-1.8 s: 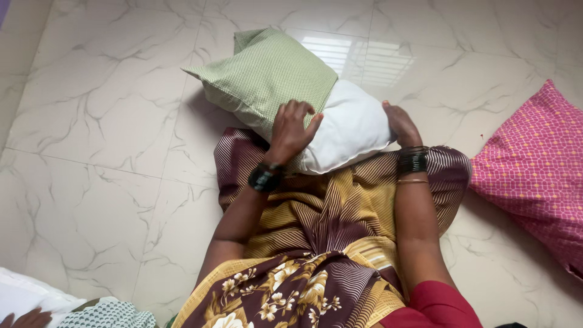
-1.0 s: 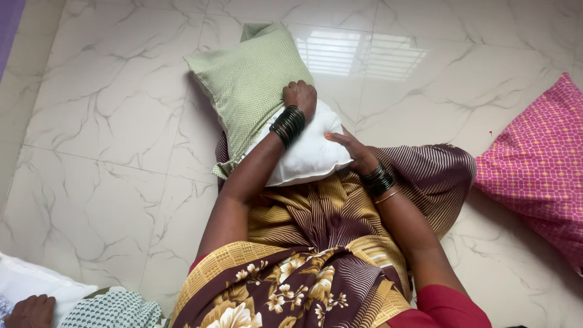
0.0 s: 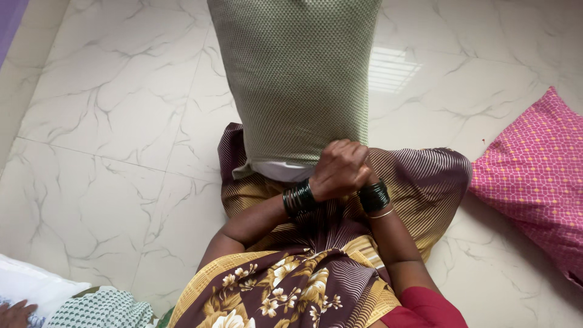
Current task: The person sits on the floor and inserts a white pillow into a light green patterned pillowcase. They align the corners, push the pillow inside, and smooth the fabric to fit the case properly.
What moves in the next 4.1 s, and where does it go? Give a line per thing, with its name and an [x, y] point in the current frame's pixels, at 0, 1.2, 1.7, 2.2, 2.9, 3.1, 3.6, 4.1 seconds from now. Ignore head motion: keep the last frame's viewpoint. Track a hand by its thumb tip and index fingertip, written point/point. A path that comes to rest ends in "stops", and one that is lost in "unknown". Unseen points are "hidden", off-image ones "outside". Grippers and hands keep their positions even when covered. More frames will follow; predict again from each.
light green patterned pillowcase: [296, 73] [360, 88] [344, 100] [335, 61] [369, 86] [378, 101] [335, 34] [323, 47]
white pillow: [282, 170] [327, 165] [296, 134] [273, 110] [272, 88] [285, 76] [441, 59] [346, 118]
left hand: [364, 163]/[359, 158] [314, 180]/[306, 157] [297, 142]/[308, 134] [285, 114]/[290, 115] [306, 125]/[311, 124] [309, 125]/[312, 123] [381, 91]/[385, 83] [326, 118]/[318, 110]
right hand: [337, 153]/[335, 132] [331, 121]/[338, 115] [289, 174]/[288, 169] [348, 142]/[365, 112] [305, 160]/[317, 162] [309, 165]/[315, 166] [322, 168]/[325, 159] [341, 147]/[344, 144]

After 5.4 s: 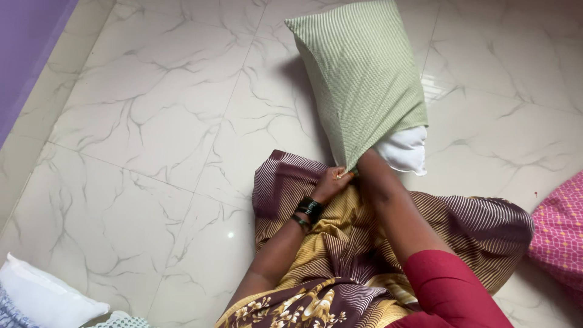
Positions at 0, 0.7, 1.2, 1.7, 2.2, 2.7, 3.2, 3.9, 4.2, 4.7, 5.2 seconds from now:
light green patterned pillowcase: [360, 73] [356, 78] [355, 83] [385, 93] [417, 95] [418, 124] [433, 94] [418, 96] [389, 100] [397, 101] [372, 109]
white pillow: [403, 149] [402, 150] [339, 157] [365, 179] [350, 180] [343, 158] [334, 133] hidden hidden hidden hidden
left hand: [350, 174]/[350, 176] [349, 167]/[345, 155] [378, 163]/[381, 141] [377, 166]/[369, 156] [362, 157]/[365, 162] [347, 145]/[354, 146] [316, 127]/[314, 122] [363, 162]/[356, 156] [379, 180]/[377, 176] [415, 101]/[414, 78] [375, 104]/[367, 84]
right hand: [328, 122]/[331, 120] [429, 120]/[438, 112] [392, 140]/[390, 139] [394, 156]/[390, 158] [376, 175]/[366, 176] [322, 211]/[316, 211] [416, 123]/[425, 114] [382, 160]/[376, 154] [381, 184]/[376, 180] [371, 187]/[362, 183] [382, 154]/[383, 137]

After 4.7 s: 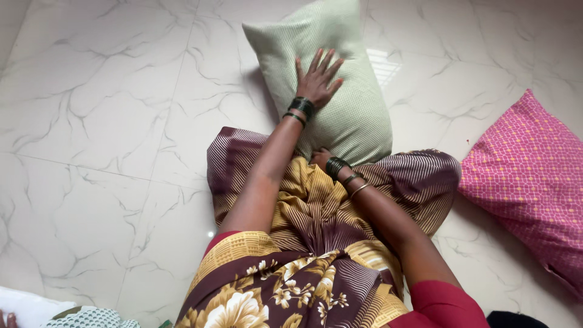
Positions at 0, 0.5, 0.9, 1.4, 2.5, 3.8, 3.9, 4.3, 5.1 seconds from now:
light green patterned pillowcase: [328, 82] [305, 90] [303, 86] [322, 86] [327, 101] [322, 101] [322, 101] [317, 100] [319, 78]
left hand: [341, 79]/[339, 58] [308, 85]/[299, 66] [309, 93]/[295, 73] [244, 79]/[279, 61] [314, 97]/[314, 80] [314, 95]/[311, 75] [300, 91]/[293, 71] [259, 87]/[237, 75] [237, 96]/[236, 84]
right hand: [315, 167]/[307, 165] [318, 133]/[317, 116] [338, 125]/[328, 108] [361, 97]/[360, 87] [314, 159]/[317, 161] [358, 92]/[380, 84] [363, 93]/[385, 88] [368, 92]/[391, 99] [405, 93]/[404, 83]

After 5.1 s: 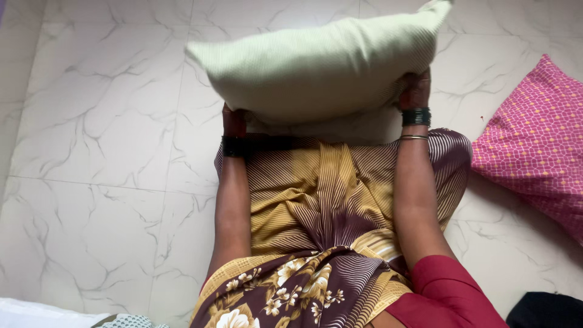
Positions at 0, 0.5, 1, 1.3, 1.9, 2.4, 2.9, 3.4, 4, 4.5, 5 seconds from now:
light green patterned pillowcase: [321, 68] [335, 68] [330, 75] [334, 80] [309, 79] [314, 70] [316, 71] [315, 80] [315, 92] [313, 88] [311, 88]
white pillow: hidden [412, 19] [423, 40] [439, 60] [402, 43] [399, 25] [413, 21] [414, 33] [419, 71] [408, 57] [407, 69]
left hand: [240, 100]/[238, 88] [243, 96]/[246, 94] [263, 103]/[251, 95] [265, 106]/[257, 109] [238, 109]/[235, 117] [304, 42]/[289, 23] [336, 68]/[328, 47] [335, 78]/[327, 56] [337, 100]/[332, 78] [329, 85]/[321, 64] [328, 86]/[320, 65]
right hand: [417, 69]/[415, 58] [429, 71]/[430, 70] [393, 104]/[392, 101] [385, 123]/[388, 121] [373, 114]/[374, 112] [381, 80]/[389, 71] [393, 66]/[405, 55] [400, 77]/[401, 78] [385, 122]/[387, 120] [379, 97]/[389, 94] [376, 132]/[380, 131]

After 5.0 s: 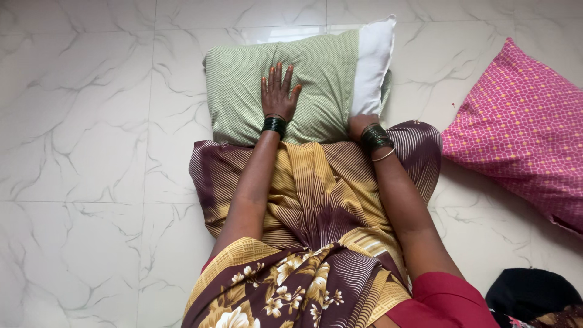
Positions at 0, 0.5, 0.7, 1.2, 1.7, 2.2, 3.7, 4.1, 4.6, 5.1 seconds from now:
light green patterned pillowcase: [282, 89] [257, 76] [253, 75] [237, 60] [244, 68] [265, 70] [283, 75] [280, 80] [287, 85] [287, 83]
white pillow: [373, 67] [337, 48] [334, 56] [316, 68] [322, 80] [338, 98] [324, 117] [288, 121] [302, 111] hidden
left hand: [300, 87]/[290, 66] [315, 131]/[313, 108] [284, 127]/[296, 111] [277, 118]/[275, 110] [307, 139]/[297, 143] [304, 141]/[297, 141] [320, 126]/[316, 110] [338, 134]/[327, 115] [280, 132]/[274, 125] [251, 123]/[245, 123]
right hand: [350, 129]/[353, 128] [325, 108]/[325, 99] [323, 121]/[329, 115] [296, 150]/[310, 144] [338, 101]/[344, 98] [379, 79]/[380, 72] [337, 135]/[332, 121] [341, 104]/[342, 102] [348, 87]/[349, 86] [346, 91]/[344, 89]

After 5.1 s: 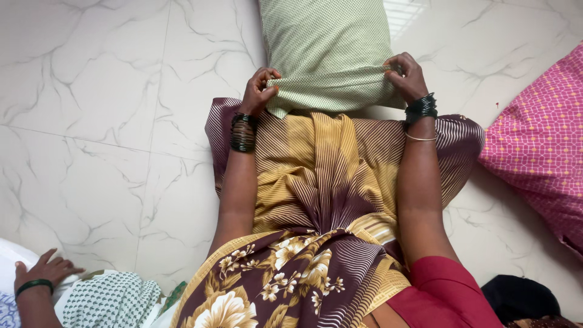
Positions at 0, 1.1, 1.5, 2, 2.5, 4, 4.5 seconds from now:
white pillow: hidden hidden [380, 54] [378, 55] [369, 62] hidden hidden
left hand: [276, 86]/[270, 84] [288, 60]/[283, 59] [274, 66]/[260, 66] [268, 89]/[263, 95] [263, 79]/[256, 67] [279, 58]/[280, 58] [290, 71]/[284, 75]
right hand: [389, 70]/[388, 67] [378, 57]/[381, 45] [402, 78]/[406, 67] [389, 98]/[396, 98] [387, 76]/[387, 72] [385, 56]/[386, 53] [388, 64]/[383, 60]

